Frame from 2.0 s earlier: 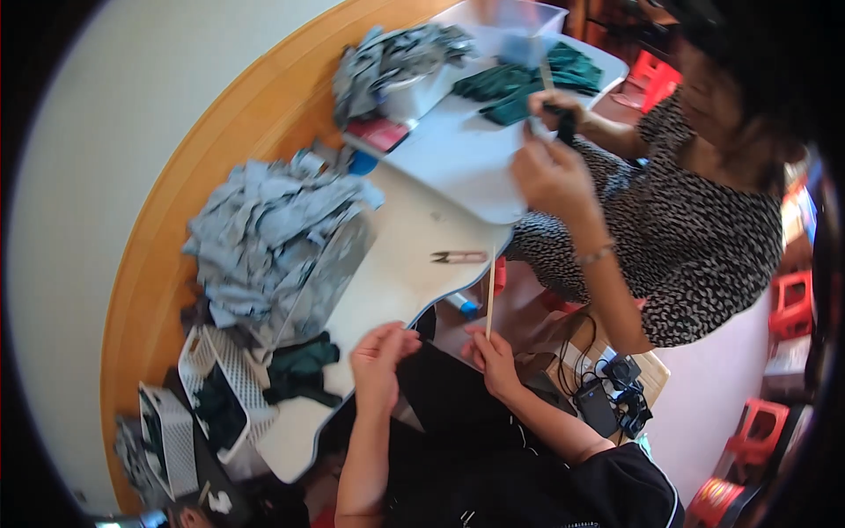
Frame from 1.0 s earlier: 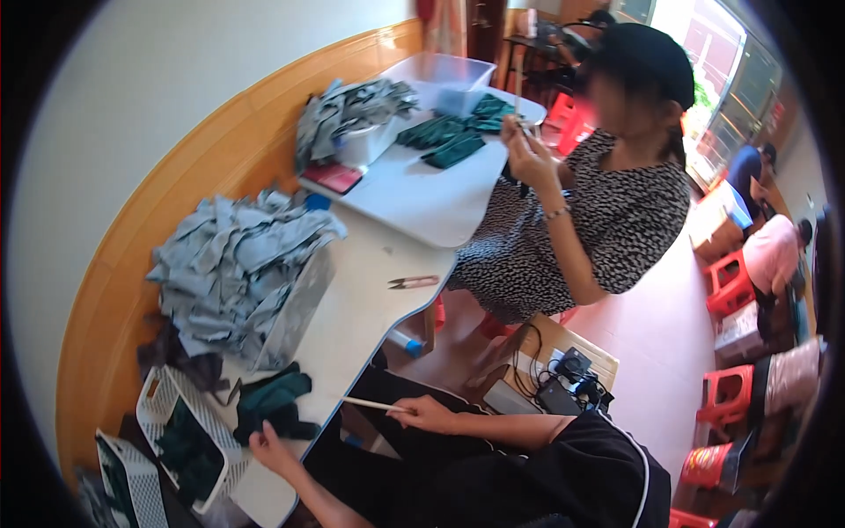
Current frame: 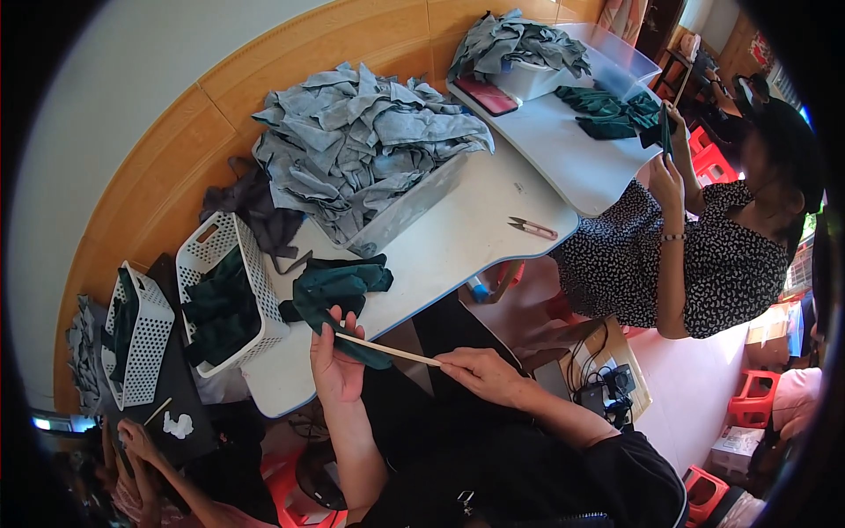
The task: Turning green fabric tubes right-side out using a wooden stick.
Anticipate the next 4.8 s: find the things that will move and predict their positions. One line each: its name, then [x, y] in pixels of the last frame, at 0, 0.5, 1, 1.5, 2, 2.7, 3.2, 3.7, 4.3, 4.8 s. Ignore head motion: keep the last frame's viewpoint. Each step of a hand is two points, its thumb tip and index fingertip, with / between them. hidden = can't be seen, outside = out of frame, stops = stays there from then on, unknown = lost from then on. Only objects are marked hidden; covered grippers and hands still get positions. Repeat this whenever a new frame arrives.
wooden stick: [391, 351] [396, 350] [402, 348] [406, 351] [404, 356] [403, 365] [394, 363] [390, 360] [387, 356] [381, 376]
dark green fabric tube: [343, 335] [342, 334] [344, 329] [370, 340] [367, 342] [373, 353] [360, 351] [359, 348] [350, 348] [336, 375]
left hand: [322, 327]/[325, 312] [325, 327]/[328, 312] [339, 326]/[338, 309] [366, 341]/[367, 319] [344, 327]/[342, 310] [352, 333]/[355, 320] [322, 327]/[334, 315] [324, 326]/[332, 315] [421, 395]/[420, 383] [295, 373]/[316, 334]
right hand: [445, 367]/[436, 357] [448, 368]/[439, 359] [447, 366]/[439, 357] [431, 365]/[416, 366] [432, 373]/[416, 375] [431, 379]/[417, 388] [424, 381]/[408, 384] [427, 380]/[412, 385] [410, 363]/[395, 363] [414, 386]/[400, 392]

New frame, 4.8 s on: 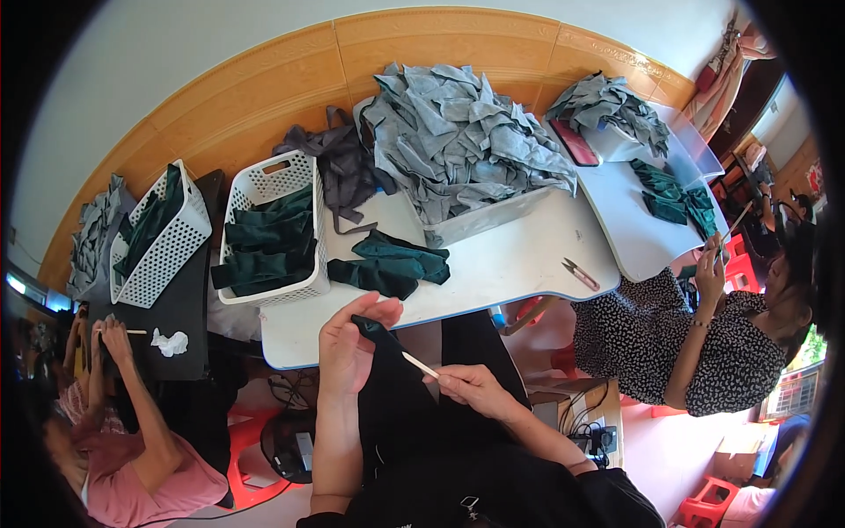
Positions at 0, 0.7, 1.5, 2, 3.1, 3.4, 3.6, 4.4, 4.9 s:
wooden stick: [412, 360] [415, 353] [417, 352] [415, 354] [417, 352] [422, 356] [422, 351] [435, 333] [466, 330]
dark green fabric tube: [383, 343] [384, 325] [391, 328] [389, 328] [394, 321] [406, 325] [398, 316] [414, 308] [456, 291]
left hand: [346, 327]/[375, 298] [352, 307]/[365, 295] [368, 308]/[378, 305] [371, 302]/[379, 300] [372, 296]/[386, 291] [392, 299]/[404, 295] [375, 290]/[393, 282] [400, 279]/[406, 273] [423, 248]/[458, 254]
right hand: [442, 379]/[424, 382] [442, 377]/[425, 380] [440, 374]/[424, 380] [440, 377]/[424, 383] [439, 375]/[424, 381] [440, 377]/[426, 386] [442, 372]/[428, 379] [454, 360]/[439, 359] [479, 357]/[464, 356]

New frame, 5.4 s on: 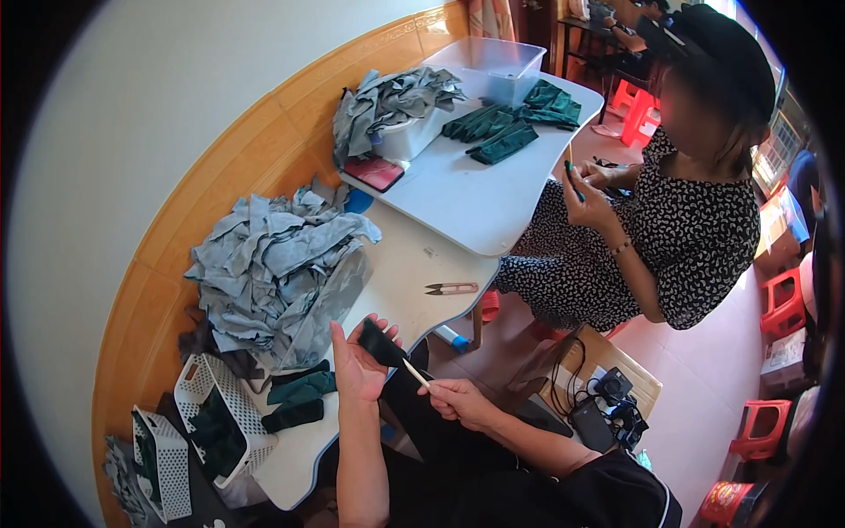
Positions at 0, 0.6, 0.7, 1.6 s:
wooden stick: [412, 371] [432, 349] [435, 349] [416, 363]
dark green fabric tube: [382, 346] [411, 323] [410, 323] [392, 338]
left hand: [328, 323]/[371, 319] [399, 301]/[400, 293] [399, 303]/[400, 295] [370, 316]/[378, 312]
right hand: [432, 388]/[419, 394] [449, 369]/[436, 371] [453, 368]/[440, 364] [438, 387]/[425, 388]

